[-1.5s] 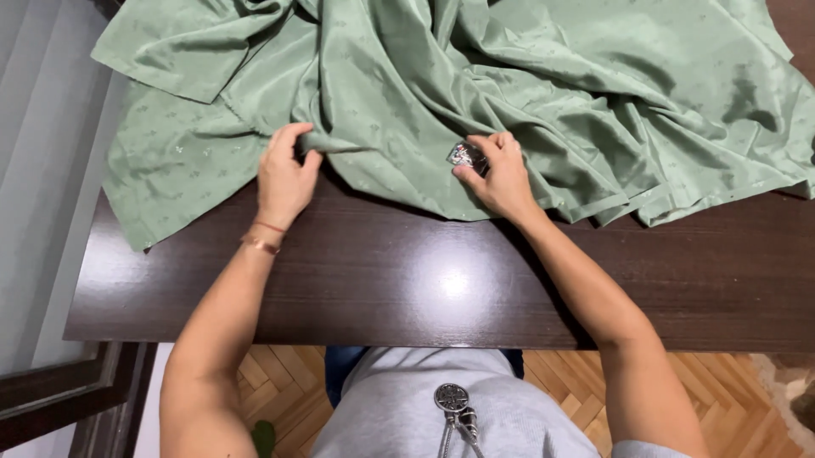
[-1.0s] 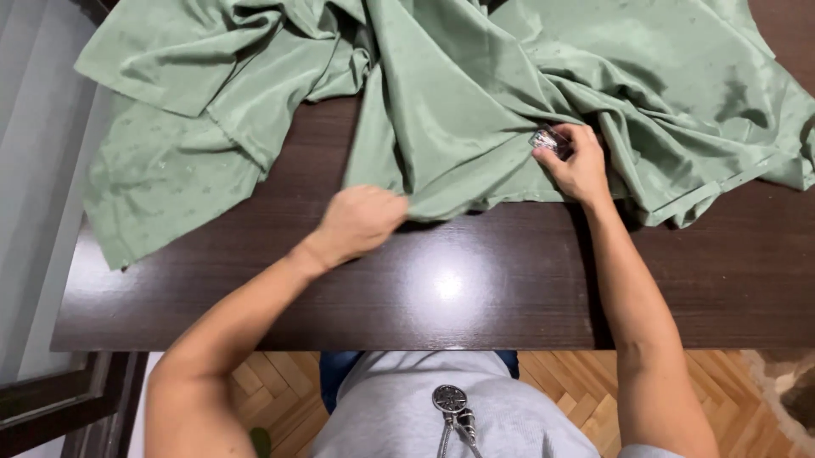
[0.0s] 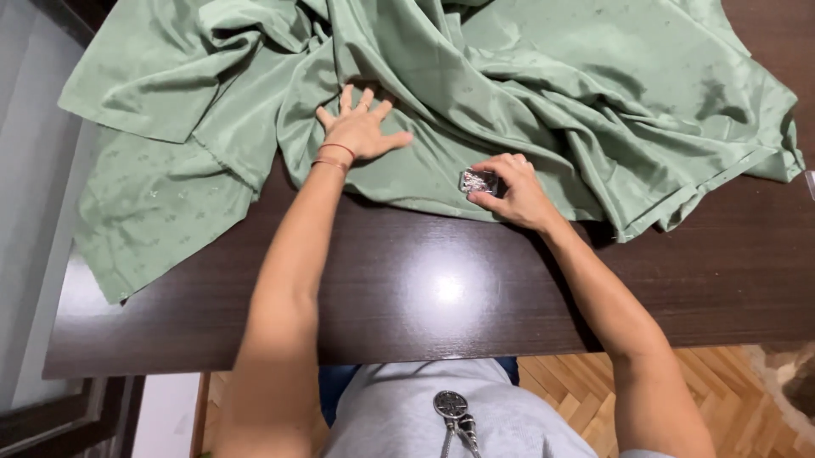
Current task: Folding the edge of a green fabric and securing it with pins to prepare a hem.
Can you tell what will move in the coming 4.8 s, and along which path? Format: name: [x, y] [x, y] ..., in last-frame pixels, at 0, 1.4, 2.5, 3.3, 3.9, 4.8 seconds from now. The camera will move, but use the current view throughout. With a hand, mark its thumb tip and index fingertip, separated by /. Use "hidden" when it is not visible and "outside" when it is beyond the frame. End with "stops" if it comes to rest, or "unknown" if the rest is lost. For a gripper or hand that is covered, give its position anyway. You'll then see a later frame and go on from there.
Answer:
green satin fabric: [433, 102] [437, 127] stops
left hand: [411, 135]/[390, 104] [375, 236]/[379, 230] [389, 244]/[389, 239] [421, 244]/[407, 240] [424, 237]/[401, 236] [407, 250]/[401, 239]
right hand: [470, 199]/[474, 167] [484, 236]/[484, 222] [494, 245]/[492, 236] [492, 227]/[497, 228] [519, 214]/[512, 220] [497, 246]/[494, 231]

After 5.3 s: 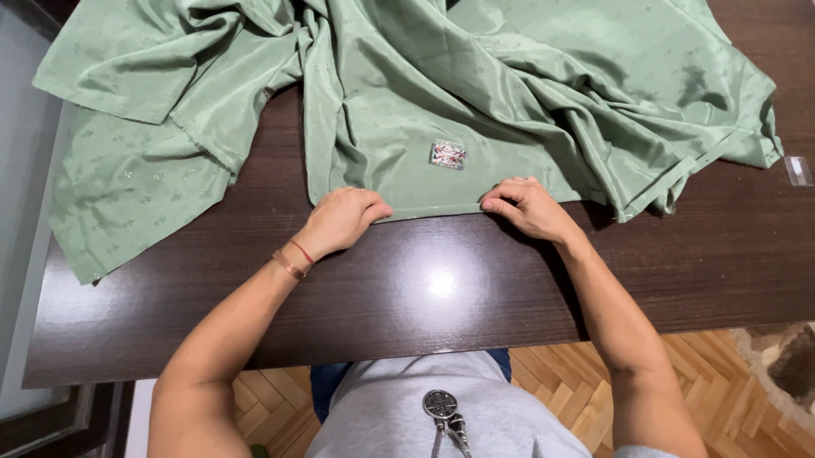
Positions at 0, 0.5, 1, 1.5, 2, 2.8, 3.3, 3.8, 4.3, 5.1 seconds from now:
left hand: [389, 209]/[378, 215] [382, 208]/[379, 206] [375, 212]/[386, 213] [377, 210]/[391, 210] [375, 211]/[390, 212] [377, 212]/[386, 213] [376, 212]/[384, 213] [376, 214]/[374, 217] [385, 225]/[387, 223] [372, 227]/[372, 226]
right hand: [482, 206]/[481, 205] [488, 202]/[488, 197] [488, 207]/[484, 181] [443, 153]/[449, 150] [445, 143]/[450, 142] [413, 208]/[408, 207] [410, 212]/[408, 209] [404, 216]/[406, 213] [403, 214]/[410, 214] [403, 223]/[408, 211]

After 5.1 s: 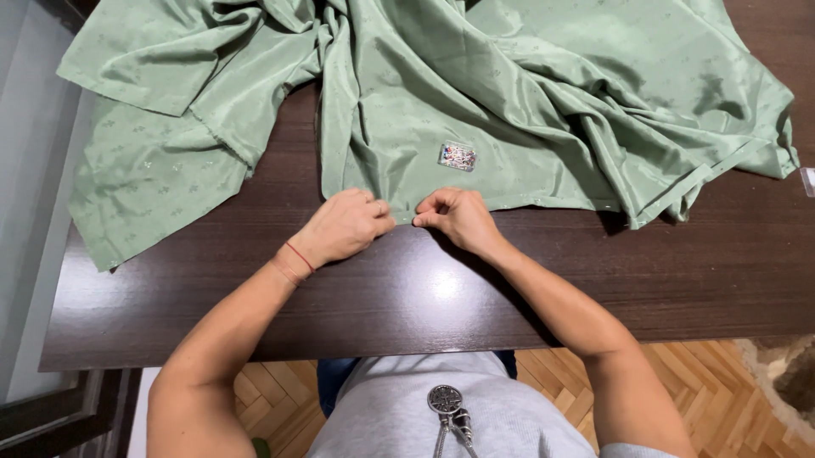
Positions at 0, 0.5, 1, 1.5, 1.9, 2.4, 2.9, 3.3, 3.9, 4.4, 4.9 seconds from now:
green satin fabric: [436, 108] [439, 103] [443, 101] [450, 97] [438, 86] [445, 85] [459, 79] [459, 75] [440, 98] stops
small clear box of pins: [457, 156] [457, 156] [457, 156] [487, 149] [521, 134] [519, 141] [535, 141] [550, 155] [535, 161] [507, 154] [507, 154]
left hand: [385, 227]/[384, 226] [305, 137]/[333, 109] [342, 91]/[344, 70] [363, 36]/[359, 7] [274, 128]/[228, 145] [369, 173]/[330, 163] [407, 148]/[398, 163] [420, 124]/[374, 77] [398, 187]/[378, 144] [409, 226]/[407, 217] [417, 227]/[416, 219]
right hand: [415, 223]/[420, 212] [444, 223]/[449, 207] [439, 186]/[438, 176] [473, 162]/[484, 139] [507, 142]/[520, 123] [501, 151]/[516, 128] [514, 157]/[525, 134] [531, 172]/[542, 149] [522, 171]/[533, 149] [486, 205]/[485, 196] [482, 231]/[481, 220]

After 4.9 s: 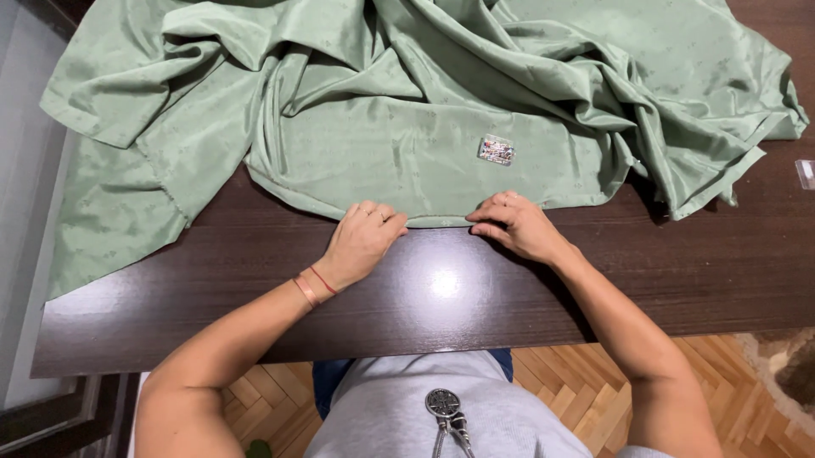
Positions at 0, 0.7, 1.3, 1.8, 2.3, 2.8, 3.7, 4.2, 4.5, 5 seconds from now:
green satin fabric: [424, 102] [423, 105] [424, 103] [420, 104] [419, 101] [417, 101] [416, 103] [412, 104] stops
left hand: [404, 227]/[403, 219] [400, 221]/[396, 218] [394, 219]/[391, 217] [392, 218]/[390, 216] [393, 221]/[389, 218] [393, 229]/[386, 227] [391, 226]/[387, 226] [388, 227]/[385, 226] stops
right hand: [470, 230]/[468, 219] [475, 216]/[479, 211] [505, 216]/[506, 207] [504, 218]/[506, 207] [490, 154]/[494, 147] [491, 148]/[498, 143] [413, 216]/[408, 195] [423, 224]/[418, 213] [412, 229]/[406, 208] [412, 228]/[405, 208]

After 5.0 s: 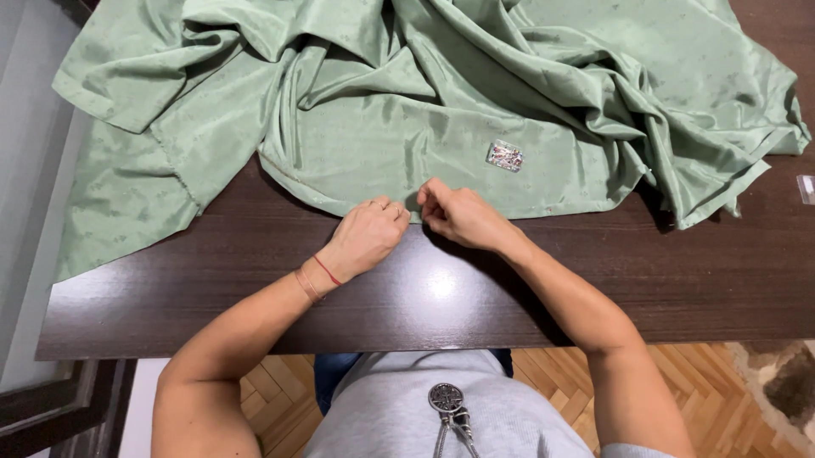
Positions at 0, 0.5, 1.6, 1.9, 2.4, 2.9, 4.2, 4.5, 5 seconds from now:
green satin fabric: [430, 102] [429, 103] [433, 100] [441, 94] [433, 79] [424, 70] [436, 96] stops
left hand: [400, 225]/[403, 220] [408, 237]/[401, 225] [341, 164]/[340, 127] [306, 102]/[310, 91] [301, 227]/[259, 212] [349, 199]/[350, 132] [356, 199]/[348, 195] [370, 219]/[344, 197] [386, 204]/[380, 189]
right hand: [430, 225]/[423, 205] [424, 225]/[421, 211] [481, 212]/[479, 202] [484, 213]/[484, 203] [482, 203]/[486, 190] [400, 158]/[393, 139] [452, 208]/[450, 199] stops

